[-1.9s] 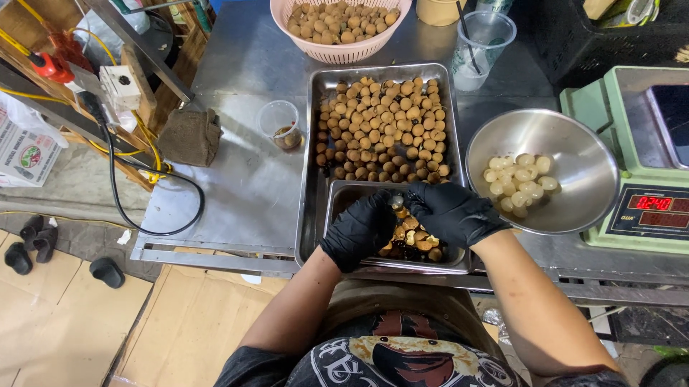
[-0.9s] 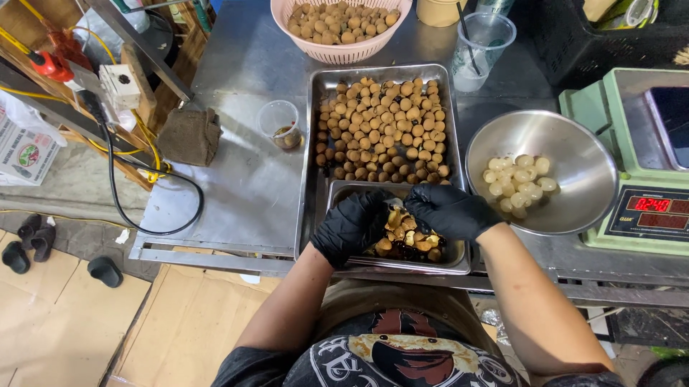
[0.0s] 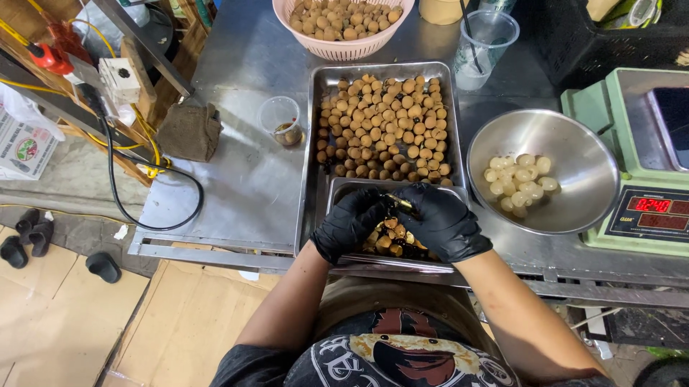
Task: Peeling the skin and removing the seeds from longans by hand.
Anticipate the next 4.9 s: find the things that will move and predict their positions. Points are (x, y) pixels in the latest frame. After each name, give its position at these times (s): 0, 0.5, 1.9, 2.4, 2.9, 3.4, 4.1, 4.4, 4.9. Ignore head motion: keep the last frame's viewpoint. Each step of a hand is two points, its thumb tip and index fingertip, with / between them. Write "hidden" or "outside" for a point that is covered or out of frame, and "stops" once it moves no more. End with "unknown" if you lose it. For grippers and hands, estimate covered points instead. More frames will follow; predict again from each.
wooden-handled pitting tool: (404, 202) (418, 177) (422, 209) (458, 218) (459, 218) (445, 219) (412, 207) (405, 200) (401, 200)
longan: hidden hidden (400, 150) (393, 194) stops
left hand: (384, 207)/(391, 199) (391, 212)/(398, 201) (397, 160)/(400, 137) (381, 198)/(391, 186) (384, 199)/(392, 184) (384, 198)/(391, 184) (381, 202)/(383, 179) (385, 204)/(385, 180) (388, 206)/(388, 185)
right hand: (398, 216)/(393, 192) (415, 190)/(409, 189) (422, 225)/(415, 205) (416, 215)/(397, 177) (418, 214)/(392, 179) (414, 204)/(398, 181) (415, 218)/(410, 202) (410, 213)/(405, 199) (409, 213)/(406, 199)

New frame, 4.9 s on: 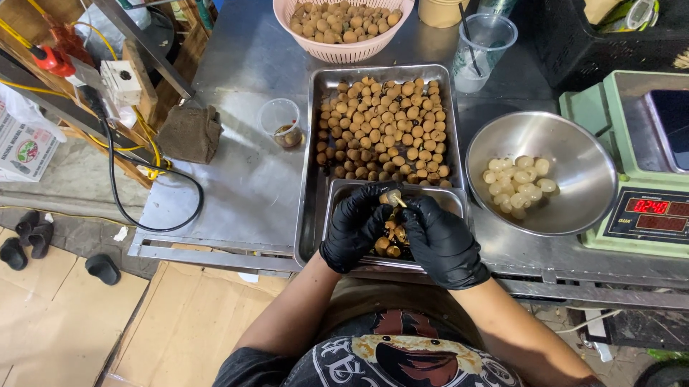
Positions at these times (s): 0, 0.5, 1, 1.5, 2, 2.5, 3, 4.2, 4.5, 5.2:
wooden-handled pitting tool: (403, 204) (397, 211) (434, 238) hidden hidden hidden (420, 200) (452, 203) (527, 177) (429, 204)
longan: (391, 197) (387, 205) (389, 208) (390, 210) (391, 211) (392, 195) (403, 197) (432, 197) hidden hidden
left hand: (389, 210)/(390, 189) (378, 199)/(388, 185) (383, 203)/(396, 182) (392, 197)/(388, 202) (395, 215)/(401, 190) (381, 204)/(389, 182) (397, 208)/(399, 193) (383, 199)/(392, 189) (391, 189)/(390, 174) (379, 145)/(371, 135)
right hand: (411, 218)/(407, 203) (402, 220)/(398, 205) (395, 229)/(396, 220) (408, 222)/(402, 211) (402, 219)/(400, 220) (415, 218)/(415, 203) (411, 210)/(410, 195) (434, 203)/(438, 183) (513, 195)/(534, 153) (419, 222)/(426, 184)

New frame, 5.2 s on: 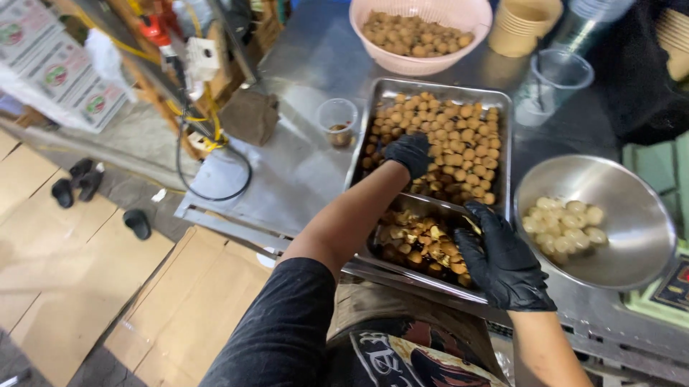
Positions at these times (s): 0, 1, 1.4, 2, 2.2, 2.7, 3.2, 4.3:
wooden-handled pitting tool: (473, 225) (490, 248) (493, 245) (457, 228) (460, 220) (450, 217) (447, 219) (437, 222)
left hand: (424, 158)/(418, 147) (422, 205)/(430, 208) (425, 212)/(429, 213) (415, 222)/(427, 204) (420, 218)/(428, 196) (432, 218)/(439, 200) (422, 219)/(427, 202) (436, 201)/(426, 205)
right hand: (459, 241)/(473, 204) (449, 235)/(437, 194) (453, 237)/(432, 199) (466, 248)/(468, 211) (468, 237)/(457, 221) (456, 228)/(458, 218) (456, 234)/(453, 214) (447, 237)/(448, 225)

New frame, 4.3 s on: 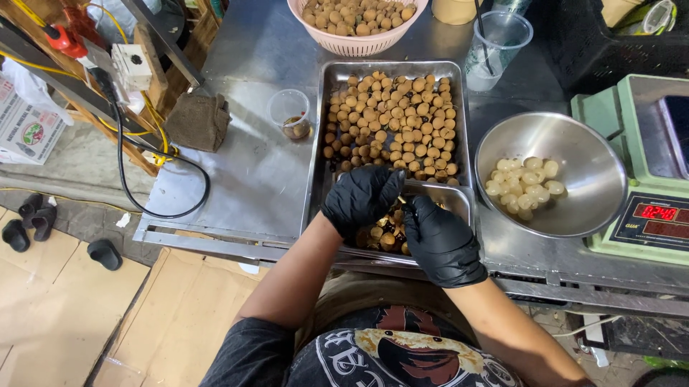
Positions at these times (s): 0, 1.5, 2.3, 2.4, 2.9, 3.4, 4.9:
wooden-handled pitting tool: (403, 201) hidden (413, 212) (415, 212) (414, 203) (414, 195) (425, 190)
longan: hidden hidden (397, 205) (398, 203) (395, 194) (392, 185) (409, 195)
left hand: (399, 180)/(392, 185) (394, 200)/(401, 189) (402, 205)/(410, 192) (402, 210)/(410, 193) (395, 193)/(404, 179) (388, 196)/(393, 174) (384, 201)/(387, 180)
right hand: (414, 214)/(414, 202) (417, 213)/(415, 215) (409, 206)/(403, 212) (405, 202)/(399, 208) (413, 202)/(406, 198) (418, 201)/(413, 193) (416, 204)/(417, 179)

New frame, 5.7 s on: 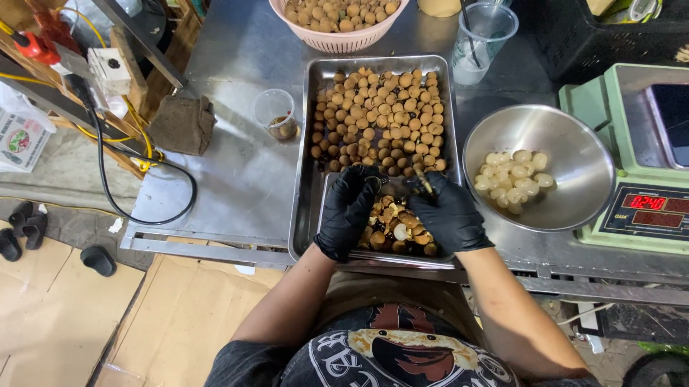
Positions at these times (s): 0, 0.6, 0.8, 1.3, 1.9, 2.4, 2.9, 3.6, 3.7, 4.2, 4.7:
wooden-handled pitting tool: (424, 183) (455, 233) (449, 229) (528, 250) (670, 289) (633, 329) (622, 241) (473, 215) (460, 210) (421, 199) (456, 220)
longan: (402, 231) (401, 235) (396, 236) (454, 197) (537, 140) stops
longan: hidden hidden hidden hidden hidden hidden hidden hidden hidden (386, 169) (388, 194)
left hand: (373, 188)/(375, 173) (367, 219)/(369, 203) (366, 210)/(371, 195) (328, 198)/(329, 178) (316, 180)/(316, 168) (304, 180)/(302, 171) (341, 153)/(340, 139) (358, 111)/(364, 94) (355, 114)/(362, 102) (369, 177)/(382, 155) (374, 201)/(385, 183)
right hand: (412, 199)/(409, 183) (413, 232)/(401, 219) (408, 234)/(401, 220) (556, 208)/(578, 164) (598, 218)/(622, 182) (608, 229)/(627, 196) (593, 260)/(605, 201) (474, 214)/(447, 199) (460, 217)/(445, 211) (426, 213)/(419, 181) (419, 220)/(400, 179)

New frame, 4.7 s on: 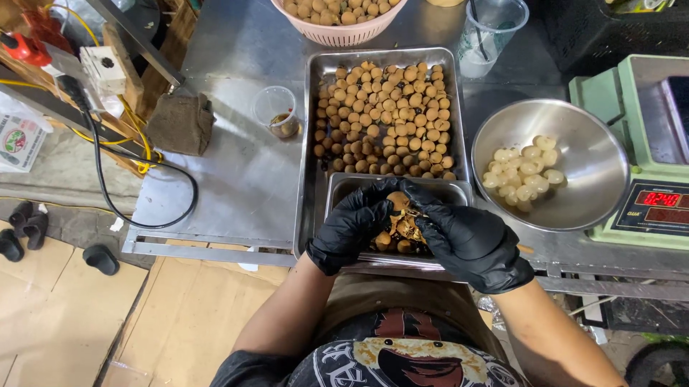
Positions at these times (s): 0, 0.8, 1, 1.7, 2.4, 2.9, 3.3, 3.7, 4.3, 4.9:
wooden-handled pitting tool: (468, 228) (447, 229) (438, 224) (409, 208) (407, 206) (401, 199) (389, 184) (387, 159) (398, 165) (396, 184)
longan: (397, 200) (391, 198) (399, 198) (395, 193) (394, 196) (390, 190) (375, 177) (372, 157) (383, 158) (384, 181)
left hand: (382, 206)/(393, 187) (383, 207)/(389, 192) (385, 213)/(392, 196) (384, 212)/(383, 187) (386, 215)/(389, 187) (388, 207)/(389, 182) (368, 186)/(378, 166) (370, 165)/(375, 150) (375, 177)/(374, 143) (376, 181)/(388, 162)
right hand: (429, 227)/(410, 186) (413, 215)/(400, 188) (420, 208)/(407, 189) (415, 222)/(413, 209) (411, 222)/(409, 207) (411, 217)/(409, 199) (407, 193)/(404, 177) (397, 172)/(390, 158) (410, 188)/(401, 171) (406, 204)/(404, 179)

